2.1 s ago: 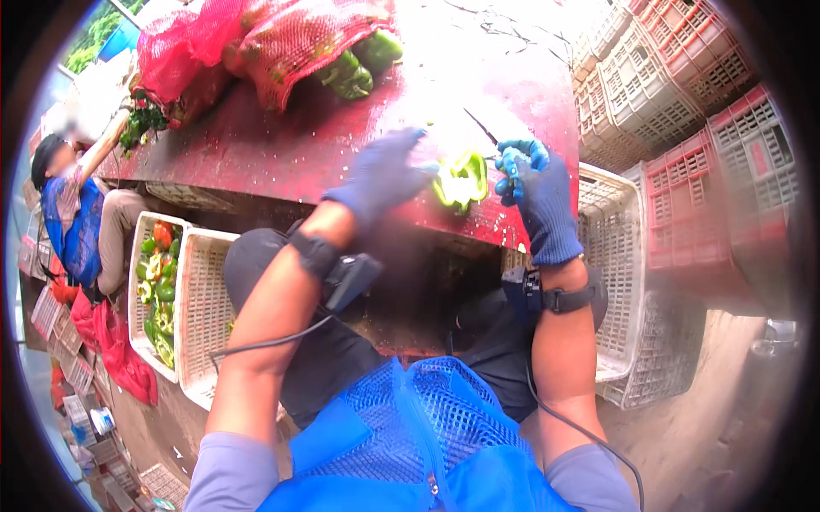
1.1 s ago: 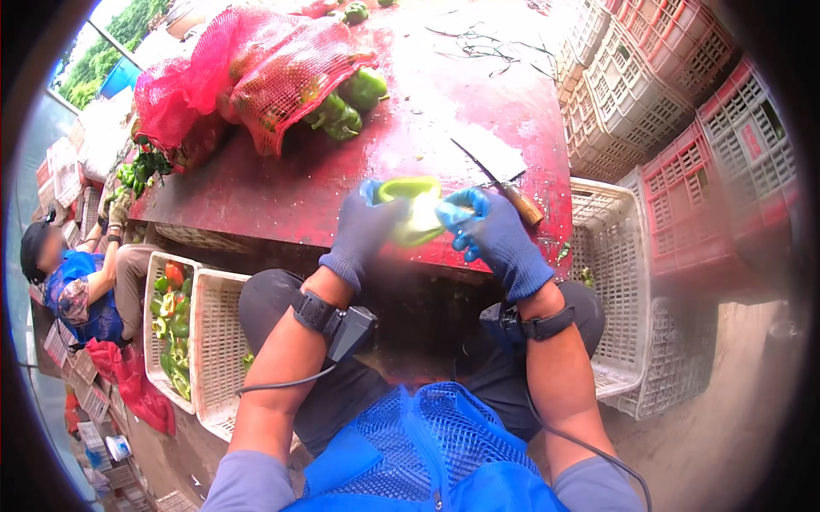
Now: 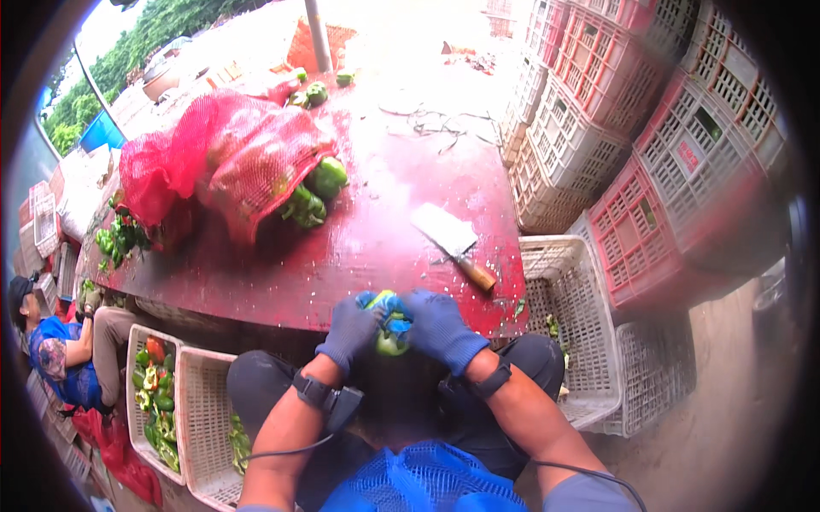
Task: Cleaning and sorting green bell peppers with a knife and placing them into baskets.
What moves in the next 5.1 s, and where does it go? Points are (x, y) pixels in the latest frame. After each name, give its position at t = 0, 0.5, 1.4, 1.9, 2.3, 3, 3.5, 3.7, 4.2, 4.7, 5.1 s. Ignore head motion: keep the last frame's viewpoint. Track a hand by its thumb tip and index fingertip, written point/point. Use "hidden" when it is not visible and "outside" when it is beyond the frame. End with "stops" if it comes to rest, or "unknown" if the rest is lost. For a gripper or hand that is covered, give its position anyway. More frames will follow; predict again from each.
green bell pepper half: (389, 323) (381, 316) (270, 299) hidden hidden hidden hidden hidden hidden hidden hidden
white plastic basket with scraps: (569, 326) (569, 326) (569, 326) (569, 326) (569, 326) (551, 315) (553, 279) (561, 269) stops
left hand: (389, 302)/(386, 304) (387, 298)/(387, 297) (245, 278)/(261, 277) (201, 410)/(206, 412) (181, 390)/(187, 382) (207, 318)/(220, 303) (259, 311)/(272, 302) (293, 289)/(303, 286) (318, 284)/(305, 275) (306, 287)/(288, 270) (302, 285)/(284, 267)
right hand: (394, 320)/(400, 306) (390, 313)/(399, 301) (543, 250)/(550, 243) (510, 244)/(513, 236) (569, 284)/(574, 277) (556, 388)/(546, 389) (544, 362)/(539, 371) (555, 337)/(564, 345) (342, 225)/(371, 192) (285, 205)/(313, 161) (324, 241)/(347, 202)

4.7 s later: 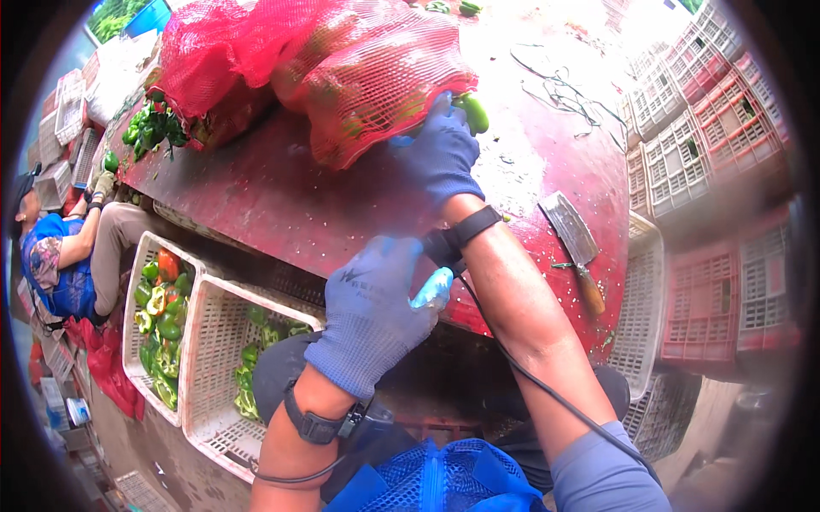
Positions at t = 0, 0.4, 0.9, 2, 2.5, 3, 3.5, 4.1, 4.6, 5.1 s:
cleaver with wooden handle: (573, 243) (573, 243) (573, 243) (568, 238) (605, 289) (510, 314) (516, 311) (517, 301) (522, 341) (528, 336)
green bell pepper: hidden (447, 182) (483, 279) (508, 306) (503, 293) (502, 291) (512, 290) (512, 279) (515, 282) (511, 292)
green bell pepper: hidden hidden hidden (423, 256) (423, 256) (423, 256) (423, 256) (423, 256) (423, 256) (419, 233)
left hand: (439, 277)/(419, 247) (426, 268)/(403, 234) (476, 293)/(461, 253) (500, 300)/(486, 294) (477, 284)/(466, 275) (485, 271)/(463, 276) (509, 275)/(469, 280) (514, 271)/(469, 269) (514, 271)/(471, 270) (423, 239)/(382, 212)
right hand: (398, 138)/(451, 96) (447, 203)/(483, 163) (496, 280)/(493, 250) (574, 271)/(581, 265) (601, 356)/(587, 338) (504, 373)/(506, 361) (515, 361)/(507, 369) (513, 345)/(508, 359) (527, 375)/(518, 388) (533, 384)/(520, 391)

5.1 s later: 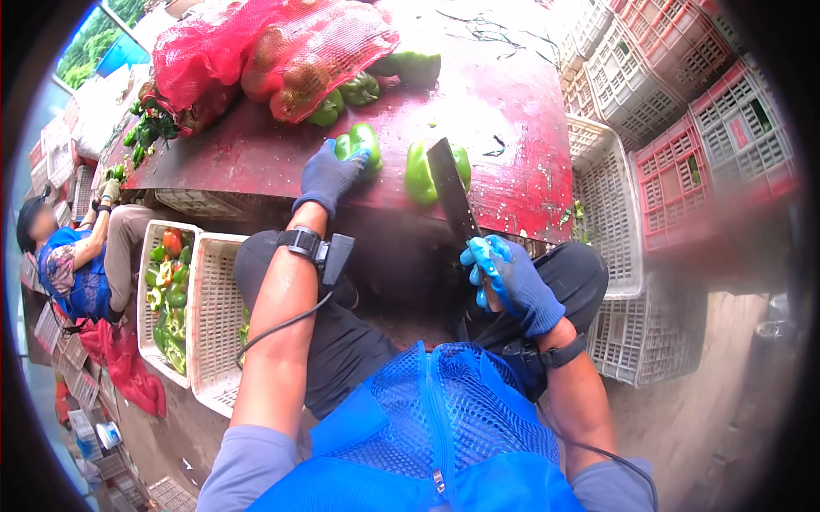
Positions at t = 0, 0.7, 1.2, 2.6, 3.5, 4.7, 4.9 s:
cleaver with wooden handle: (455, 198) (409, 181) (369, 174) (430, 33) (453, 90) (474, 92) (484, 91)
green bell pepper: (360, 150) (354, 158) (355, 158) (356, 128) (386, 117) stops
green bell pepper: (325, 109) (325, 109) (325, 109) (325, 109) (325, 109) (347, 99) (386, 91)
left hand: (364, 153)/(331, 144) (348, 152)/(330, 138) (347, 151)/(339, 147) (353, 166)/(321, 150) (346, 137)/(331, 134) (347, 95)/(332, 95) (382, 88)/(377, 85)
right hand: (473, 243)/(469, 261) (434, 223)/(431, 242) (385, 211)/(393, 223) (434, 74)/(437, 75) (475, 109)/(480, 132) (496, 114)/(493, 139) (507, 114)/(501, 138)

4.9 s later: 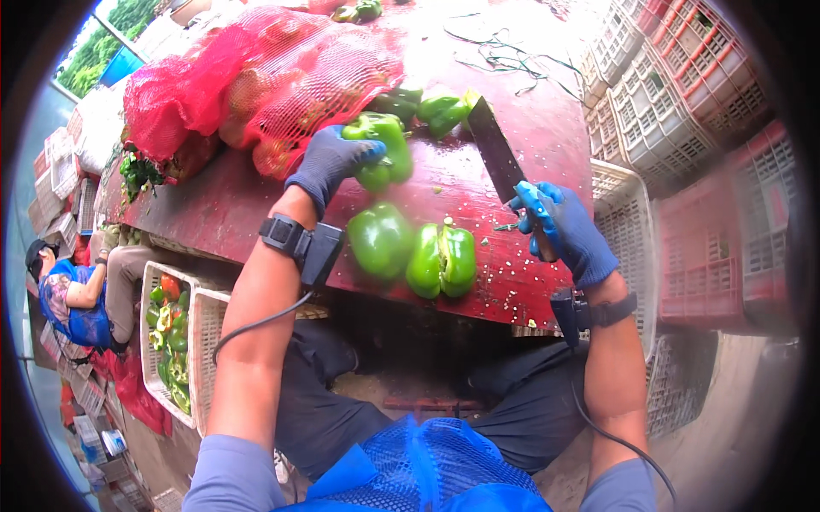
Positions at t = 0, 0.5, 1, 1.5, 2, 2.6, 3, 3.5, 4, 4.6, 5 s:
cleaver with wooden handle: (500, 156) (518, 147) (473, 179) (475, 202) (543, 171) (529, 166) stops
green bell pepper: (381, 151) (461, 177) (463, 181) (461, 175) (471, 172) (473, 170) (474, 167) (507, 180) (501, 182) (484, 188) (424, 154)
left hand: (377, 145)/(372, 137) (448, 156)/(438, 165) (439, 181)/(431, 168) (441, 170)/(425, 158) (476, 203)/(449, 129) (454, 162)/(436, 135) (467, 171)/(467, 146) (507, 192)/(499, 164) (499, 176)/(482, 155) (457, 166)/(459, 158) (415, 141)/(420, 139)
right hand: (527, 187)/(517, 213) (535, 180)/(529, 203) (499, 229)/(502, 230) (489, 255)/(501, 266) (550, 210)/(563, 217) (470, 190)/(503, 165) (463, 190)/(493, 163) (484, 199)/(519, 172) (492, 200)/(510, 176) (499, 228)/(513, 186) (508, 237)/(516, 201)

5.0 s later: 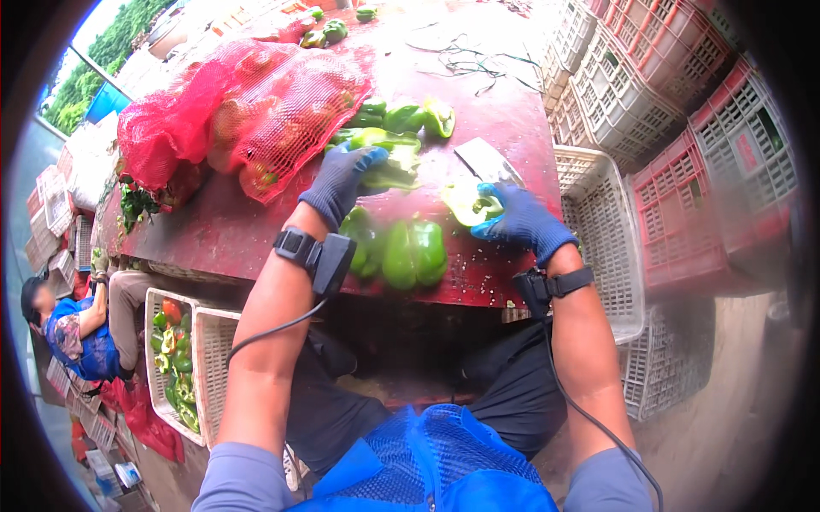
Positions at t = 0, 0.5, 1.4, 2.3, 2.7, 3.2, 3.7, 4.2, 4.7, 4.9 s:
green bell pepper: (387, 159) (401, 203) (401, 207) (278, 198) (193, 329) hidden hidden hidden hidden hidden
green bell pepper half: (471, 202) (493, 213) hidden (474, 214) (492, 202) (513, 187) (437, 205) (431, 212) (430, 210) (429, 225)
left hand: (380, 149)/(385, 147) (406, 201)/(401, 195) (401, 211)/(396, 199) (248, 197)/(257, 179) (186, 326)/(184, 315) (220, 282)/(207, 269) (439, 223)/(435, 192) (449, 234)/(420, 197) (433, 229)/(420, 197) (430, 231)/(420, 190)
right hand: (475, 225)/(480, 192) (404, 224)/(443, 194) (439, 199)/(443, 182) (493, 207)/(492, 173) (498, 202)/(489, 165) (506, 188)/(514, 165) (436, 224)/(454, 179) (452, 227)/(457, 198) (446, 214)/(455, 186) (473, 178)/(467, 167)

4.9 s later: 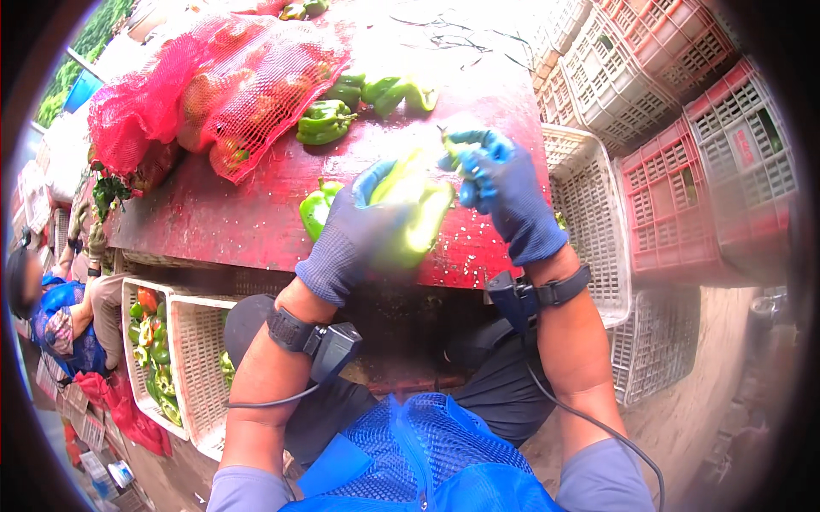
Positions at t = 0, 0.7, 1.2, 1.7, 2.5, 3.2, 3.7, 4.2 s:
green bell pepper: (393, 238) (393, 238) (393, 238) (393, 238) (397, 237) (407, 233) (435, 223) (469, 213)
green bell pepper half: (413, 202) (401, 174) (405, 184) (263, 209) hidden hidden hidden hidden
green bell pepper half: hidden hidden hidden hidden hidden (379, 223) (400, 220) (402, 206)
left hand: (414, 209)/(403, 164) (410, 206)/(385, 144) (410, 215)/(392, 158) (258, 225)/(245, 182) (371, 283)/(370, 232) (386, 249)/(367, 219) (385, 236)/(371, 206) (410, 249)/(404, 236)
right hand: (462, 153)/(456, 141) (414, 193)/(416, 175) (413, 202)/(416, 187) (525, 152)/(536, 144) (398, 217)/(412, 195) (422, 230)/(432, 207) (455, 211)/(464, 205) (481, 199)/(482, 187)

